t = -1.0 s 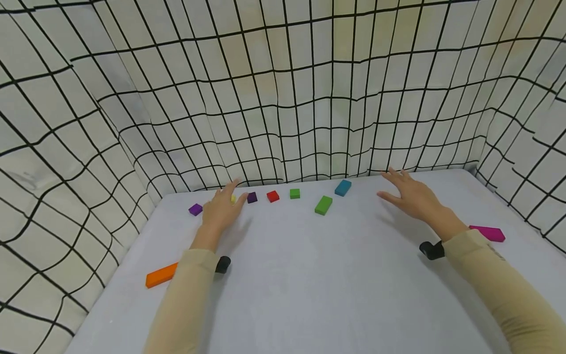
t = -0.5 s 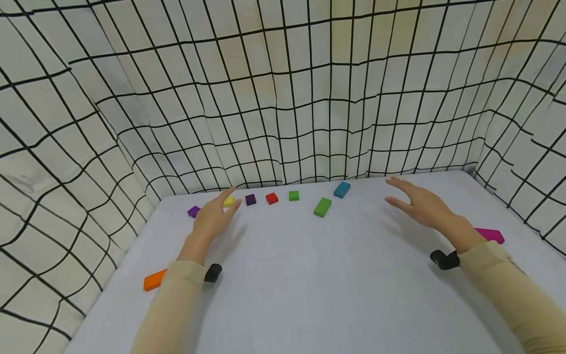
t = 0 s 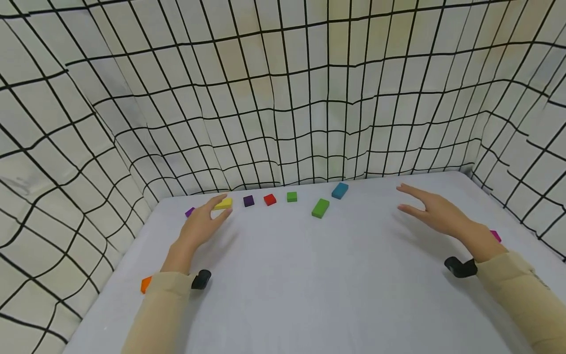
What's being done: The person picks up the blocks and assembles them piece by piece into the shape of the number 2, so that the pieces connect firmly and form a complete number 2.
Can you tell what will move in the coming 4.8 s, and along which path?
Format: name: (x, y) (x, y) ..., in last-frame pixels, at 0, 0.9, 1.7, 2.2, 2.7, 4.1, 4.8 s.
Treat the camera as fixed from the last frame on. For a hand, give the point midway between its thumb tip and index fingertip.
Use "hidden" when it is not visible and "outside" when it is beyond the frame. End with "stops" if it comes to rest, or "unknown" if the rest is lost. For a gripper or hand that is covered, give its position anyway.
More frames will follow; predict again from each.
long orange block: (147, 284) (147, 284) (147, 284) (147, 284) (165, 278) (183, 268) (194, 263)
magenta rectangular block: (495, 235) (495, 235) (495, 235) (495, 235) (482, 235) (471, 234) (460, 234)
left hand: (219, 202) (199, 221) (180, 242) (171, 259) (167, 273) (181, 263) (191, 260)
right hand: (385, 197) (420, 205) (446, 218) (455, 228) (461, 233) (450, 231) (437, 231)

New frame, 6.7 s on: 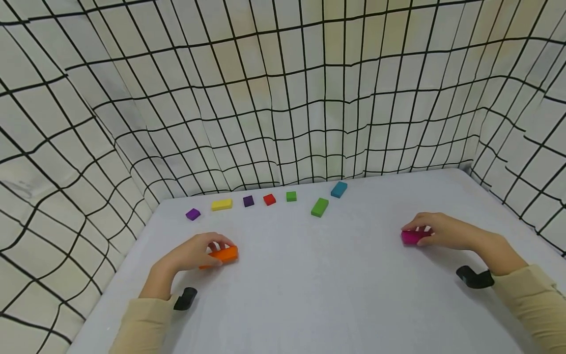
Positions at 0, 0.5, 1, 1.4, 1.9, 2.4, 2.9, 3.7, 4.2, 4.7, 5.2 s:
long orange block: (219, 258) (225, 256) (231, 254) (238, 252) (246, 257) (258, 261) (266, 265) (279, 267) (288, 267) (296, 268) (301, 268)
magenta rectangular block: (417, 237) (408, 238) (398, 241) (393, 243) (385, 247) (377, 251) (369, 254) (359, 259) (354, 259) (350, 263) (347, 265)
left hand: (218, 256) (224, 254) (230, 252) (236, 250) (244, 255) (255, 259) (264, 263) (277, 266) (286, 267) (294, 269) (299, 269)
right hand: (397, 238) (387, 240) (377, 242) (373, 244) (366, 248) (358, 251) (351, 255) (340, 260) (336, 259) (331, 264) (328, 266)

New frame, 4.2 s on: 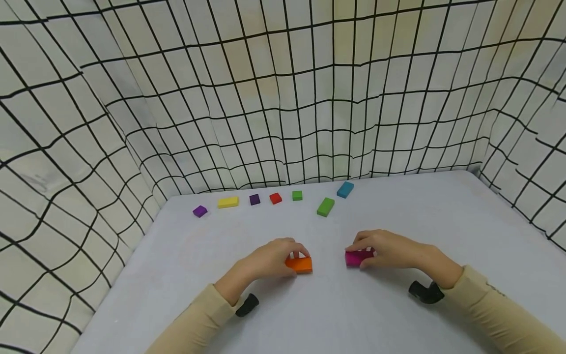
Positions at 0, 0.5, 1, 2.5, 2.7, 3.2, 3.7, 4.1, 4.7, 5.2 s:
long orange block: (294, 265) (302, 267) (307, 267) (314, 267) stops
magenta rectangular block: (360, 259) (356, 263) (353, 265) (348, 265) stops
left hand: (291, 265) (299, 267) (305, 268) (313, 267) (310, 267) (291, 269) (291, 269) (291, 269) (288, 251) (288, 227)
right hand: (341, 259) (337, 264) (334, 266) (335, 268) (334, 268) (339, 266) (338, 266) (338, 266) (335, 265) (324, 264)

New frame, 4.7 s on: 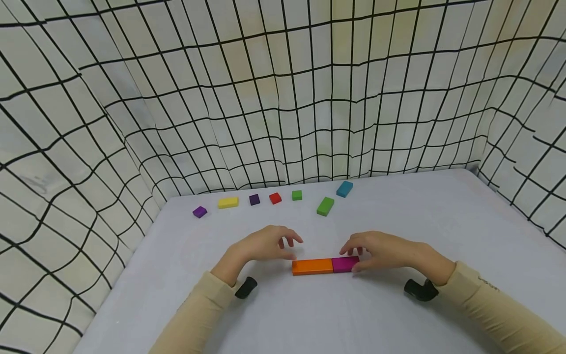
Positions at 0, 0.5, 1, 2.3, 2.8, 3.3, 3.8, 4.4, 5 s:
green rectangular block: (325, 206) (325, 206) (325, 206) (325, 206) (326, 205) (327, 203) (323, 204) (315, 200) (313, 203)
left hand: (288, 250) (288, 227) (297, 213) (311, 203) (314, 204) (312, 206) (308, 207) (300, 203) (297, 206)
right hand: (336, 264) (324, 263) stops

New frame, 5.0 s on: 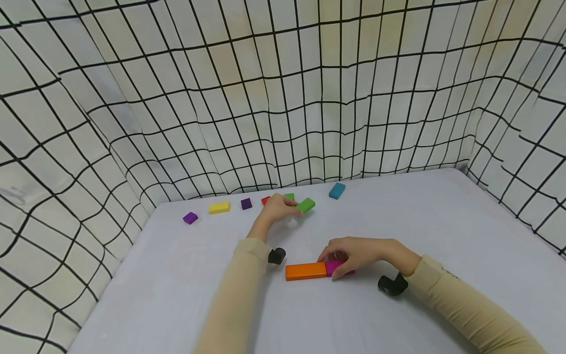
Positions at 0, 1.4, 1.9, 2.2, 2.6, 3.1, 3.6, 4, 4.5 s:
green rectangular block: (305, 206) (301, 219) (302, 228) (302, 234) (302, 241) (301, 247) stops
left hand: (290, 209) (285, 222) (286, 231) (286, 237) (286, 244) (286, 249) stops

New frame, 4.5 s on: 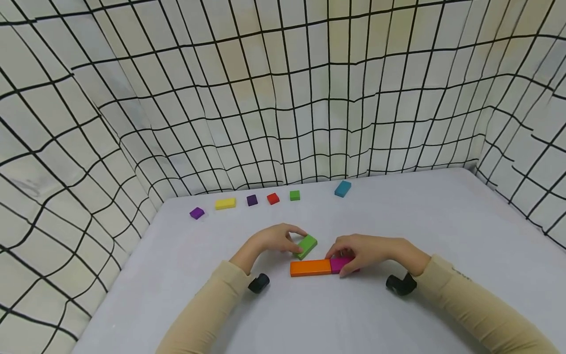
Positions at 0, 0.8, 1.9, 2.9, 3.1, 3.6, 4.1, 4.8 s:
left hand: (295, 244) (296, 245) (293, 243) (283, 247) (285, 252) (286, 257) stops
right hand: (322, 267) (322, 268) (321, 268) (332, 224) (333, 215) (333, 202) (334, 190) (333, 189)

